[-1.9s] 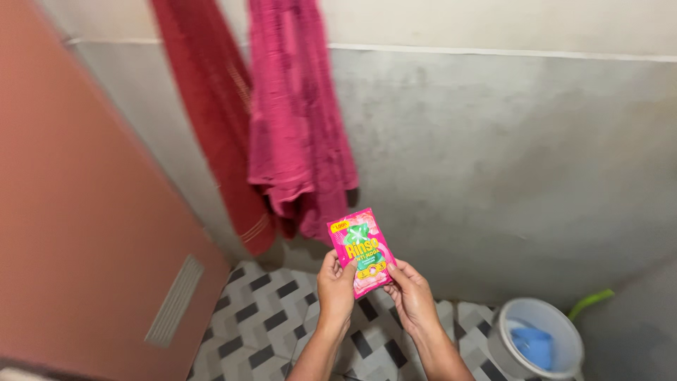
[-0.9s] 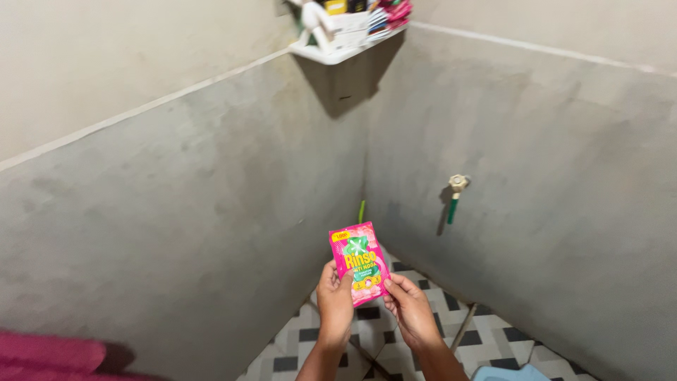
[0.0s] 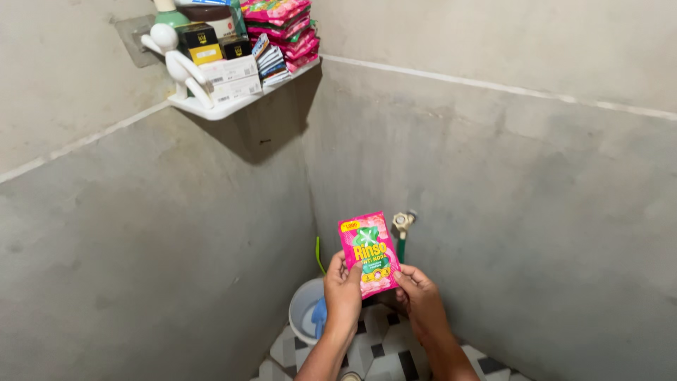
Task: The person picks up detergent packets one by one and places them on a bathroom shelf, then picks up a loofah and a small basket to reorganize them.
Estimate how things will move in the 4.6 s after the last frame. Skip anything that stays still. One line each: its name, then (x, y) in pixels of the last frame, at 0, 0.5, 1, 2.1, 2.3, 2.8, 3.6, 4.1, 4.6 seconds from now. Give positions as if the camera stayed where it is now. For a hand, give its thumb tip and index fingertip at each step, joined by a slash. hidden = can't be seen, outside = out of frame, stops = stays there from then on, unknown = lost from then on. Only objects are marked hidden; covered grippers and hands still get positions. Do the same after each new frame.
pink Rinso detergent packet: (369, 254) (345, 152) (336, 111) (302, 50) (286, 17) (266, 20) (270, 15) hidden hidden
left hand: (359, 261)/(360, 251) (334, 159)/(335, 151) (326, 123)/(322, 110) (325, 87)/(300, 53) (303, 58)/(280, 24) (274, 38)/(249, 31) (260, 141)/(231, 134) (141, 309)/(90, 329) outside
right hand: (398, 273)/(391, 269) (369, 176)/(365, 173) (363, 131)/(360, 128) (328, 67)/(322, 63) (314, 35)/(308, 33) (287, 18)/(283, 15) (281, 104)/(274, 93) (156, 238)/(135, 226) outside

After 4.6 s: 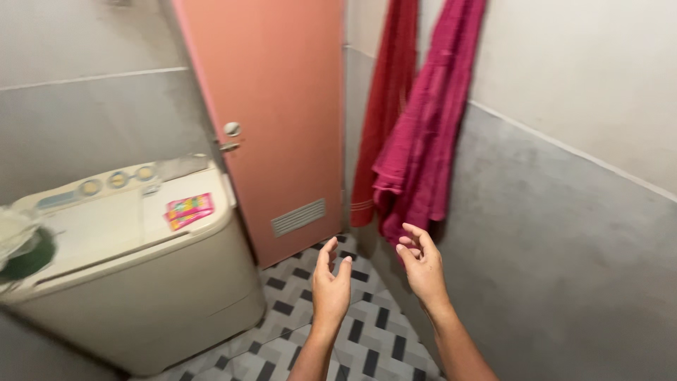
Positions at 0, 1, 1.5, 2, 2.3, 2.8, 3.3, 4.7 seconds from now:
pink Rinso detergent packet: (190, 205) (190, 205) (190, 205) (193, 207) (192, 207) (196, 199) (232, 194) (395, 298)
left hand: (348, 258)/(335, 239) (220, 212)/(201, 208) (201, 198)/(184, 196) (185, 208)/(167, 199) (176, 206)/(163, 194) (177, 185)/(172, 177) (214, 171)/(216, 160) (400, 260)/(398, 265)
right hand: (398, 247)/(403, 227) (237, 195)/(233, 184) (221, 194)/(218, 182) (198, 194)/(198, 183) (194, 197)/(192, 181) (193, 195)/(196, 178) (234, 190)/(233, 190) (396, 305)/(398, 305)

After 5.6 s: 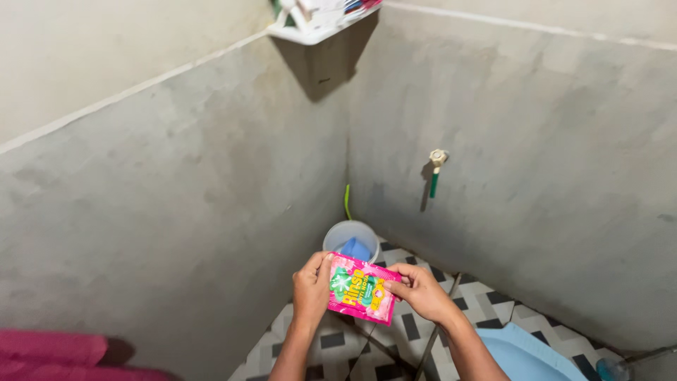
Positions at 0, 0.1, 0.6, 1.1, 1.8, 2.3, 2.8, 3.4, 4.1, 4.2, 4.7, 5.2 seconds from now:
pink Rinso detergent packet: (361, 289) (379, 275) (437, 203) (412, 142) (391, 61) (383, 37) (372, 13) outside outside outside outside hidden
left hand: (330, 255)/(332, 255) (351, 242)/(353, 243) (403, 204)/(406, 201) (406, 153)/(392, 141) (385, 67)/(373, 52) (387, 51)/(370, 38) (395, 38)/(379, 13) outside outside outside (344, 63)/(329, 53) (298, 132)/(273, 139)
right hand: (385, 283)/(379, 278) (404, 273)/(399, 270) (465, 208)/(458, 203) (436, 149)/(430, 147) (411, 68)/(405, 70) (405, 41)/(398, 41) (398, 15)/(390, 16) outside outside outside (370, 42)/(370, 27) (304, 95)/(290, 81)

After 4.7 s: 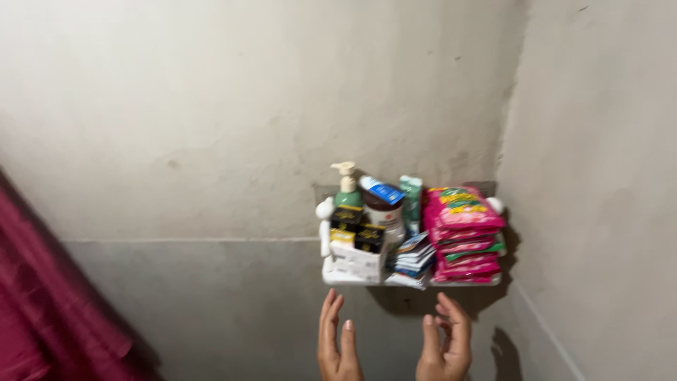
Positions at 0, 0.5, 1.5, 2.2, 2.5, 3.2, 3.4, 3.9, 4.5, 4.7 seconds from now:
left hand: (346, 321)/(339, 295) (165, 375)/(159, 355) outside outside outside outside outside outside outside outside
right hand: (428, 315)/(443, 295) (248, 327)/(251, 302) outside outside outside outside outside outside outside outside

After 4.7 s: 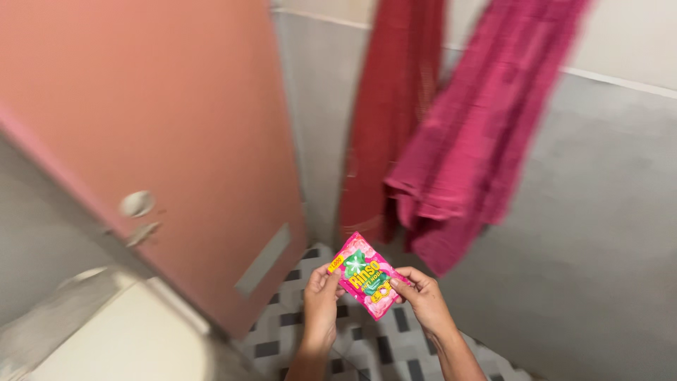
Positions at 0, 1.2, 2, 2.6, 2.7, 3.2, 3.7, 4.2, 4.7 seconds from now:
pink Rinso detergent packet: (367, 276) outside outside outside outside hidden hidden hidden hidden
left hand: (336, 271)/(337, 265) outside outside outside outside outside unknown
right hand: (393, 280)/(387, 278) outside outside outside outside unknown

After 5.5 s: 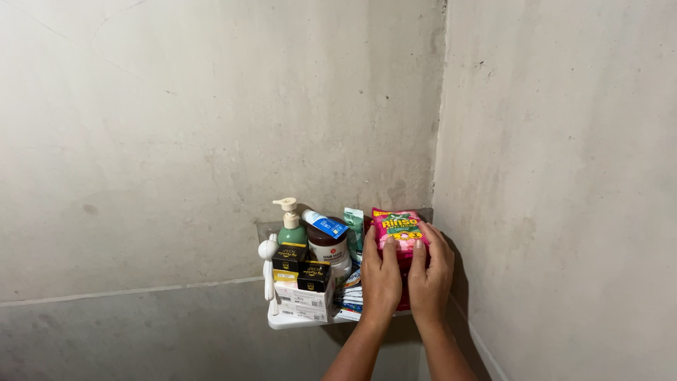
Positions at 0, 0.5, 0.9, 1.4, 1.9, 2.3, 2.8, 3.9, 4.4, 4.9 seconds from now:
left hand: (387, 239)/(373, 228) (379, 254)/(363, 236) (322, 337)/(308, 306) outside/(201, 372) outside unknown
right hand: (420, 242)/(421, 224) (418, 252)/(423, 232) (410, 314)/(422, 294) (293, 357)/(296, 337) outside outside unknown

